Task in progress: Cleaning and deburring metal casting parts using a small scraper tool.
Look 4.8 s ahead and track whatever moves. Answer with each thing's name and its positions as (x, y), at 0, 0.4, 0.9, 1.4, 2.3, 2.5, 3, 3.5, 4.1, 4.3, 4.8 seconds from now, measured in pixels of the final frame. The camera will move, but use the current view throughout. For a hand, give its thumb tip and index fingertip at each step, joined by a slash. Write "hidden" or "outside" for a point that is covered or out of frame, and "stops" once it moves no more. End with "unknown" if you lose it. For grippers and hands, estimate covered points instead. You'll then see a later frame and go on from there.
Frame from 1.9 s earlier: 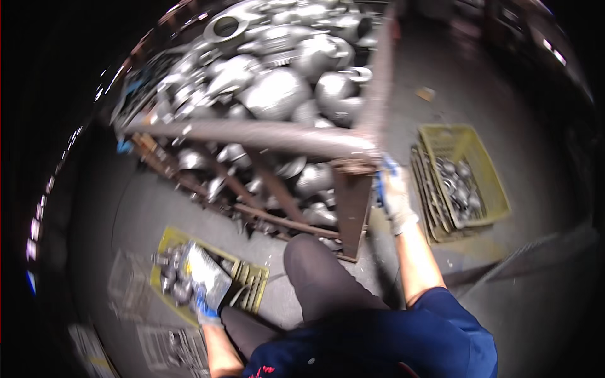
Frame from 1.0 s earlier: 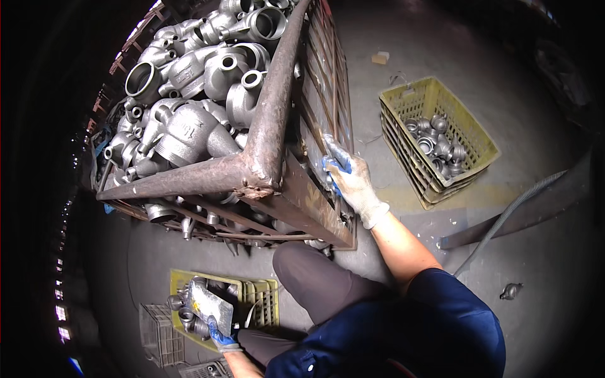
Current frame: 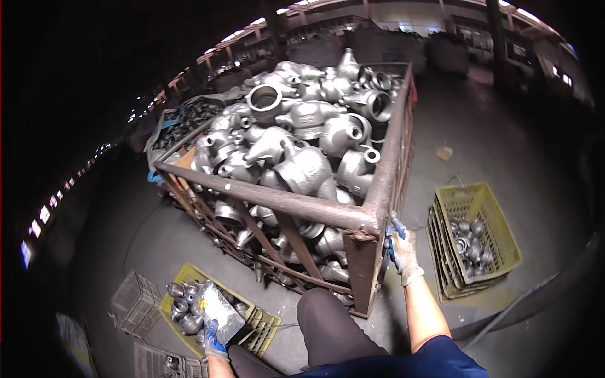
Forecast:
metal plate with yellow putty: (221, 313) (215, 315) (199, 330) (202, 334) (227, 320) (238, 309) (244, 307) stops
small metal scraper: (394, 219) (373, 254) (334, 305) (269, 321) (265, 304) (265, 301) hidden hidden hidden (238, 339) (267, 350)
left hand: (211, 321)/(210, 312) (212, 324)/(206, 314) (204, 346)/(197, 333) (209, 346)/(207, 336) (233, 340)/(233, 334) (244, 338)/(248, 333) (251, 332)/(254, 328) (246, 336)/(249, 332) (253, 343)/(248, 332) (239, 344)/(238, 336) (178, 346)/(185, 348)
right hand: (387, 233)/(390, 217) (385, 232)/(388, 215) (348, 318)/(337, 320) (280, 329)/(274, 323) (266, 320)/(264, 320) (270, 312)/(270, 311) (274, 311)/(277, 310) (264, 315)/(266, 315) (260, 333)/(262, 335) (256, 343)/(258, 345) (280, 353)/(278, 356)

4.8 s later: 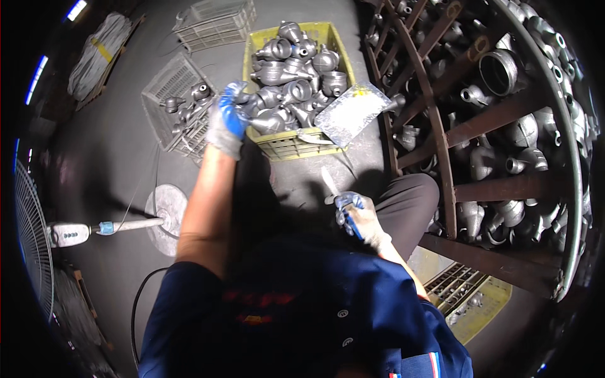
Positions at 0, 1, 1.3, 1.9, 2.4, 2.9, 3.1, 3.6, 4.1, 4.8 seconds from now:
metal plate with yellow putty: (353, 114) (347, 115) (348, 120) (330, 129) (331, 131) (330, 136) (331, 137) (323, 144) (324, 146) (330, 147)
small metal scraper: (331, 183) (366, 157) (388, 146) (350, 157) (347, 156) (344, 164) (331, 166) (354, 121) (364, 125) (369, 136)
left hand: (238, 89)/(245, 97) (331, 116)/(337, 114) (333, 141)/(346, 124) (323, 176)/(328, 152) (324, 179)/(329, 153) (324, 182)/(328, 156) (316, 181)/(321, 156) (301, 188)/(312, 164) (303, 188)/(314, 165) (288, 194)/(308, 166)
right hand: (339, 201)/(331, 199) (365, 172)/(360, 163) (387, 171)/(387, 156) (365, 183)/(362, 159) (362, 184)/(358, 157) (364, 188)/(351, 158) (364, 193)/(350, 167) (383, 154)/(376, 132) (388, 155)/(376, 131) (402, 152)/(382, 124)

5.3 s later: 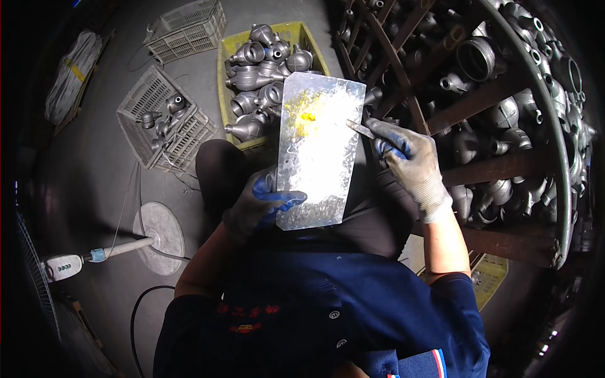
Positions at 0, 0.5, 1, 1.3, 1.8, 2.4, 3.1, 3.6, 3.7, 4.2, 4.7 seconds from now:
metal plate with yellow putty: (320, 149) (320, 153) (320, 155) (320, 156) (318, 159) (318, 164) stops
small metal scraper: (360, 129) (336, 131) (333, 133) (330, 141) (352, 135) (352, 135) (349, 145) (345, 145) (353, 137) (353, 140) (351, 146)
right hand: (384, 147)/(374, 120) (366, 163)/(356, 135) (365, 161)/(357, 140) (363, 166)/(349, 139) (380, 167)/(372, 142) (378, 166)/(370, 146) (378, 170)/(371, 152) (376, 170)/(368, 153) (378, 166)/(370, 149) (377, 170)/(369, 153) (374, 171)/(367, 154)

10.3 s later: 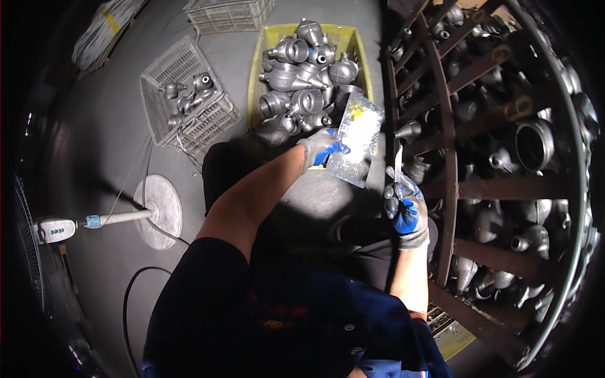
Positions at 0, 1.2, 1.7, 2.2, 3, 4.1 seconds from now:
small metal scraper: (398, 164) (391, 161) (395, 168) (421, 217) (431, 217) (417, 193)
silver water meter casting: (312, 121) (313, 131) (328, 156) (339, 214) (338, 231) (328, 233)
left hand: (348, 146)/(354, 141) (306, 113)/(298, 104) (280, 131)/(288, 124) (289, 181)/(305, 177) (288, 201)/(311, 188) (330, 206)/(353, 202)
right hand: (403, 190)/(388, 171) (396, 184)/(382, 167) (375, 187)/(370, 163) (381, 225)/(380, 210) (387, 223)/(384, 211) (386, 207)/(380, 197)

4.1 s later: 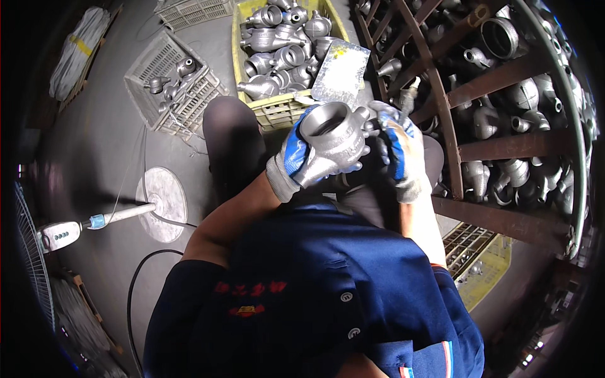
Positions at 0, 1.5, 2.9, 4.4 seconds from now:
small metal scraper: (408, 98) (408, 117) (383, 120) (393, 105)
silver water meter casting: (333, 138) (341, 106) (333, 110) (338, 138)
left hand: (329, 120)/(351, 115) (292, 89)/(303, 82) (292, 84)/(304, 61) (341, 151)/(345, 105)
right hand: (383, 116)/(375, 111) (381, 129)/(373, 116) (372, 138)/(358, 132) (374, 123)/(365, 119)

